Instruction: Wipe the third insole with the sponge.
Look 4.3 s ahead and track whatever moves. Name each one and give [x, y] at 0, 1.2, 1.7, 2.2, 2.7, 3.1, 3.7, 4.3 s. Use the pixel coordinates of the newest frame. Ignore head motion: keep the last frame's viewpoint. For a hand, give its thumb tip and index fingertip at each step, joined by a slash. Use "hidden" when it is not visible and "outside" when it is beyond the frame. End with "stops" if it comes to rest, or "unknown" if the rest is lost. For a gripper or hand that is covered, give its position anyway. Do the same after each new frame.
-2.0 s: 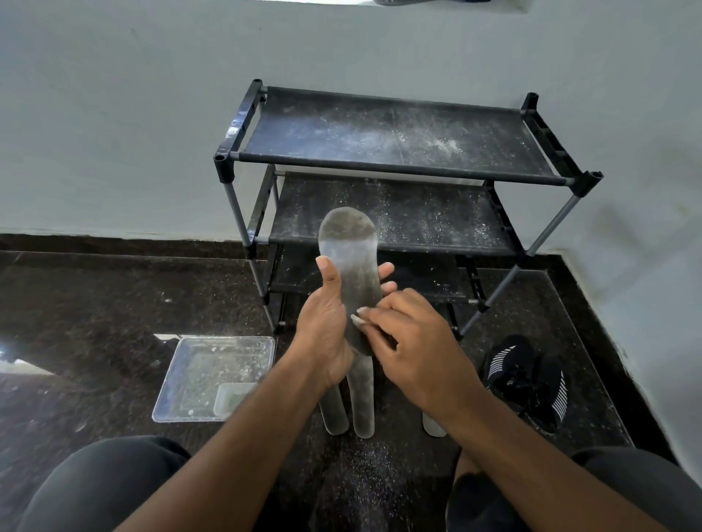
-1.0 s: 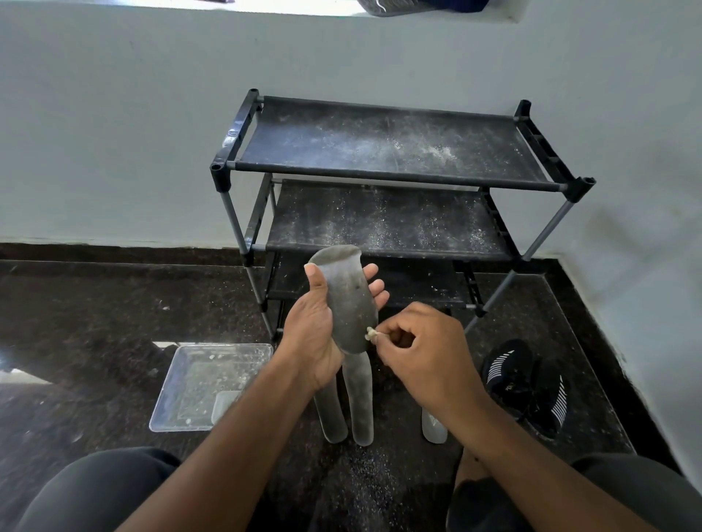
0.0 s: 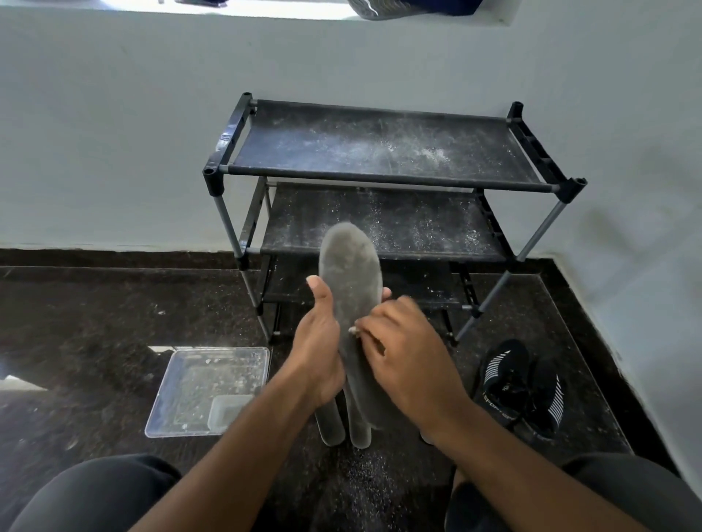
dark grey insole: [356, 310] [359, 311] [368, 338] [378, 347] [386, 360] [387, 361] [366, 359] [381, 361]
small whitish sponge piece: [353, 330] [345, 339] [355, 320] [366, 306] [371, 303] [378, 301] [361, 312] [379, 303]
left hand: [316, 277]/[374, 296] [317, 277]/[383, 297] [338, 287]/[395, 301] [353, 295]/[402, 305] [366, 306]/[411, 316] [373, 310]/[417, 324] [362, 304]/[403, 307] [381, 315]/[419, 332]
right hand: [362, 329]/[361, 332] [350, 345]/[345, 337] [361, 319]/[360, 311] [370, 310]/[368, 305] [376, 306]/[373, 308] [382, 302]/[380, 309] [364, 321]/[357, 313] [383, 300]/[377, 301]

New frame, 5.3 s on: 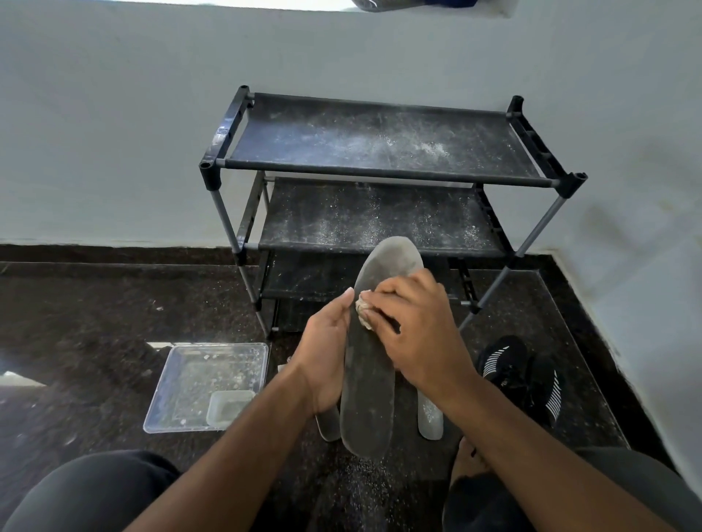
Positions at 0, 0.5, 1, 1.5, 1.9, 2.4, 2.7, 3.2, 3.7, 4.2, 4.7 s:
dark grey insole: [371, 346] [359, 348] [345, 305] [355, 326] [351, 294] [343, 298] [329, 283] [324, 262] [334, 273] [344, 275] [339, 278]
small whitish sponge piece: [363, 309] [342, 332] [329, 354] [352, 311] [341, 315] [340, 332] [345, 332] [348, 339] [355, 328] [357, 315] [357, 334]
left hand: [356, 292]/[397, 302] [339, 281]/[385, 288] [321, 271]/[371, 272] [343, 281]/[390, 297] [322, 264]/[386, 286] [308, 260]/[380, 276] [291, 257]/[366, 266] [289, 257]/[353, 264] [300, 263]/[363, 274] [307, 261]/[366, 280] [301, 262]/[362, 277]
right hand: [363, 307]/[363, 298] [346, 328]/[338, 323] [334, 347]/[326, 346] [360, 306]/[357, 298] [344, 316]/[340, 310] [342, 334]/[338, 325] [349, 333]/[347, 320] [345, 340]/[348, 330] [359, 326]/[361, 333] [361, 310]/[363, 317] [359, 333]/[355, 329]

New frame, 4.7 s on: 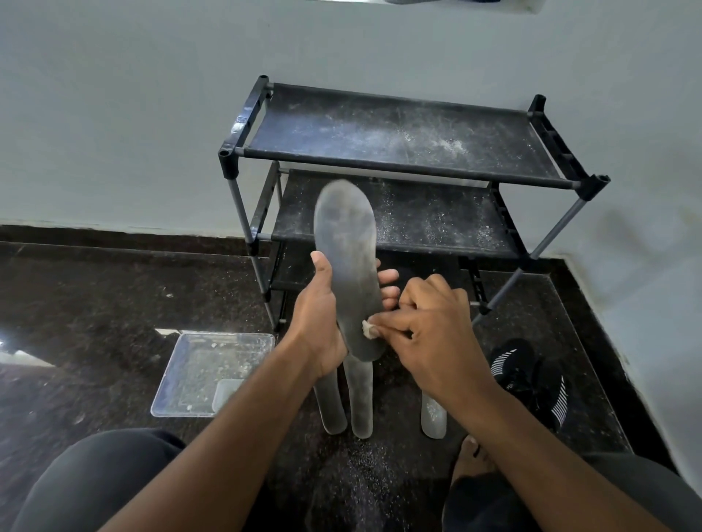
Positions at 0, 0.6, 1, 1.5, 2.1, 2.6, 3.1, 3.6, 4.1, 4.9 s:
dark grey insole: [353, 271] [349, 287] [354, 286] [350, 295] [369, 314] [377, 325] [376, 321] [388, 341] [376, 341] [387, 375]
small whitish sponge piece: [370, 328] [364, 338] [353, 345] [371, 350] [381, 307] [390, 306] [394, 310] [395, 296] [379, 322] [405, 290]
left hand: [316, 253]/[376, 271] [310, 254]/[373, 270] [308, 255]/[377, 271] [309, 247]/[379, 270] [337, 266]/[384, 289] [347, 270]/[399, 307] [344, 274]/[382, 299] [357, 283]/[412, 317] [352, 281]/[397, 297] [359, 279]/[413, 308]
right hand: [372, 327]/[369, 323] [361, 338]/[360, 336] [350, 343]/[349, 341] [368, 345]/[368, 343] [379, 307]/[382, 302] [397, 306]/[404, 303] [394, 308]/[392, 312] [396, 295]/[390, 294] [378, 322]/[371, 315] [408, 287]/[403, 289]

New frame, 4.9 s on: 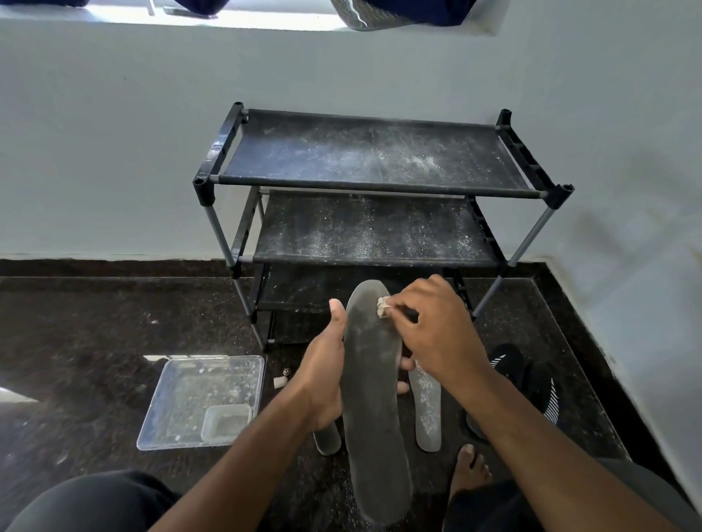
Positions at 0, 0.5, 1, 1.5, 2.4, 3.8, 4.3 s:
dark grey insole: [371, 395] [358, 397] [365, 399] [372, 403] [371, 405] [365, 414] [366, 406]
small whitish sponge piece: [384, 307] [377, 325] [382, 308] [373, 305] [388, 291] [369, 306] [390, 291]
left hand: [338, 299]/[394, 325] [344, 296]/[398, 325] [351, 299]/[401, 324] [357, 303]/[407, 328] [366, 307]/[413, 334] [350, 307]/[402, 336] [348, 301]/[402, 324]
right hand: [386, 304]/[382, 306] [379, 321]/[375, 322] [386, 305]/[384, 311] [374, 305]/[374, 308] [390, 288]/[387, 292] [373, 307]/[373, 308] [394, 291]/[391, 291]

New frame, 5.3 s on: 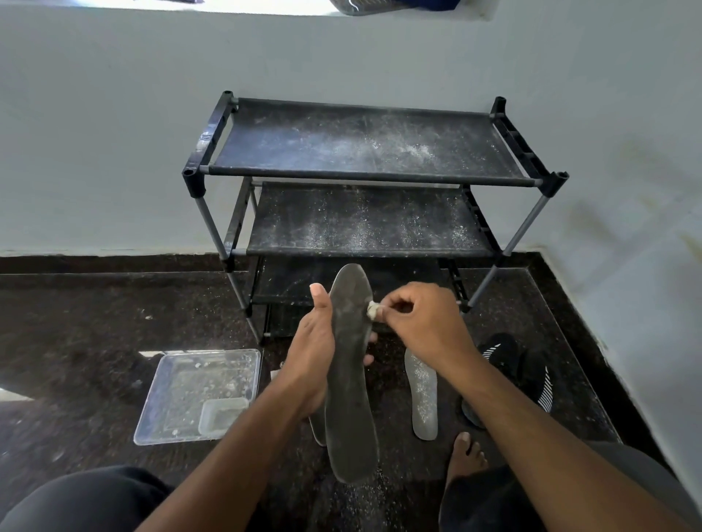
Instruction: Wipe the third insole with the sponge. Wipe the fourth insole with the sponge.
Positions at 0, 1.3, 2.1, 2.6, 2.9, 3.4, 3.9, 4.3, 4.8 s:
dark grey insole: [348, 373] [416, 342] [397, 351] [401, 482] stops
light grey dusty insole: [423, 393] [423, 393] [423, 393] [423, 393] [423, 393] [447, 326] [537, 353] outside [403, 484]
small whitish sponge piece: [374, 312] [410, 380] [394, 394] hidden hidden hidden [446, 353] [450, 369] [425, 384]
left hand: [320, 283]/[371, 307] [361, 325]/[382, 350] [371, 385]/[369, 388] [388, 376]/[396, 374] [413, 373]/[415, 376] [408, 368]/[414, 375] [401, 323]/[414, 333] [369, 327]/[426, 349] [328, 332]/[395, 349]
right hand: [376, 309]/[379, 315] [408, 380]/[414, 387] [399, 385]/[400, 389] [438, 376]/[438, 383] [445, 383]/[445, 387] [436, 380]/[437, 385] [442, 346]/[447, 351] [443, 360]/[448, 363] [435, 379]/[413, 363]

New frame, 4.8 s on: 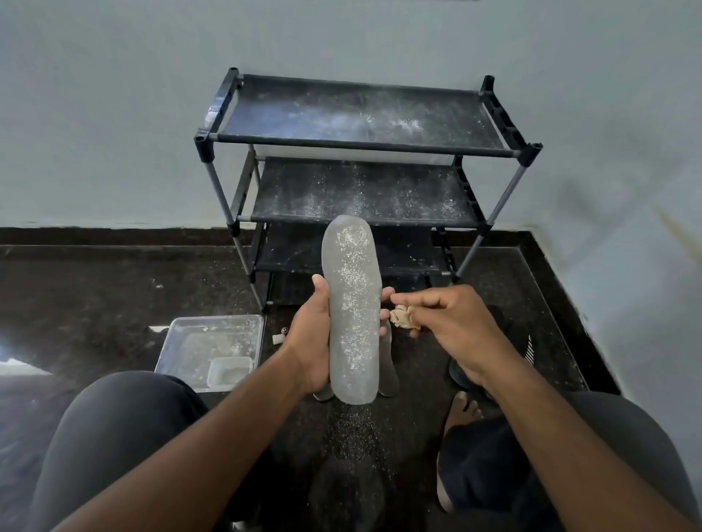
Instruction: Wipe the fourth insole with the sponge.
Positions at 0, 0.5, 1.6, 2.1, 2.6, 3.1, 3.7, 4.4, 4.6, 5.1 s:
light grey dusty insole: [354, 309] [348, 291] [342, 281] [343, 282] [335, 272] [338, 279] [344, 284] [350, 283] [354, 284] [346, 283]
small whitish sponge piece: [401, 317] [373, 301] [364, 311] [366, 307] [364, 342] [369, 339] [359, 320] [358, 323] [348, 316] [363, 366]
left hand: [320, 275]/[378, 292] [315, 267]/[371, 276] [314, 261]/[369, 274] [313, 257]/[373, 270] [302, 258]/[363, 261] [306, 261]/[364, 267] [310, 261]/[369, 273] [316, 262]/[379, 278] [325, 262]/[382, 281] [318, 257]/[386, 274]
right hand: [410, 313]/[392, 300] [382, 289]/[383, 289] [365, 308]/[367, 315] [369, 307]/[365, 301] [361, 341]/[363, 339] [367, 341]/[367, 334] [360, 317]/[359, 310] [356, 317]/[353, 312] [348, 316]/[347, 316] [361, 357]/[359, 355]

